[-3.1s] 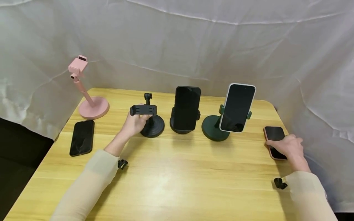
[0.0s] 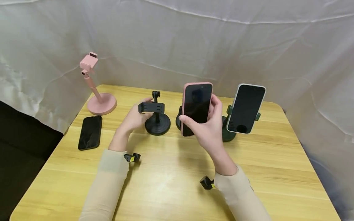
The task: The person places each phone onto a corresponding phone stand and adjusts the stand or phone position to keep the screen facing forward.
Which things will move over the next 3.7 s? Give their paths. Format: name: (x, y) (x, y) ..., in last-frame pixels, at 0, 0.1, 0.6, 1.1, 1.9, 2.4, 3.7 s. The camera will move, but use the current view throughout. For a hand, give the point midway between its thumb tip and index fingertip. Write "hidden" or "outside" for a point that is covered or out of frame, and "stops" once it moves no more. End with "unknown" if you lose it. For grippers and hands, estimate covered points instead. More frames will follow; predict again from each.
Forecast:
phone in pink case: (196, 109) (195, 108) (186, 111) (180, 112) (171, 115) (171, 117) (158, 75)
left hand: (152, 105) (145, 101) (144, 95) (169, 106) (162, 103) (161, 103) (142, 106)
right hand: (195, 105) (194, 105) (186, 108) (181, 111) (179, 104) (176, 106) (166, 62)

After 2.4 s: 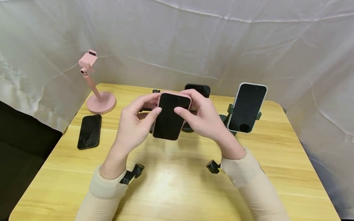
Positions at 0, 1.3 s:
phone in pink case: (171, 116) (159, 74)
left hand: (162, 103) (143, 105)
right hand: (177, 105) (166, 60)

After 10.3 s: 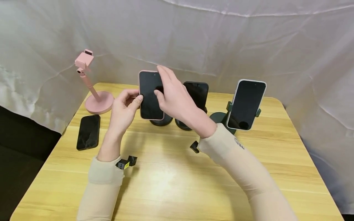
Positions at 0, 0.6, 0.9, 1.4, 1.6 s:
left hand: (143, 95) (142, 94) (126, 93) (87, 91) (85, 85)
right hand: (158, 78) (159, 93) (159, 98) (159, 103) (159, 106)

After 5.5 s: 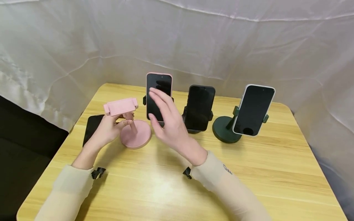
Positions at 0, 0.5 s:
right hand: (151, 103) (127, 104)

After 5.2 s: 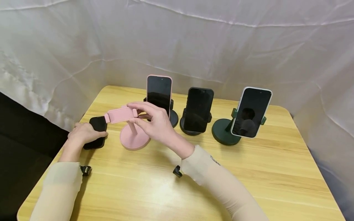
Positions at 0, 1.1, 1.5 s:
black phone: (96, 133) (95, 120) (87, 115)
left hand: (99, 132) (95, 115) (87, 110)

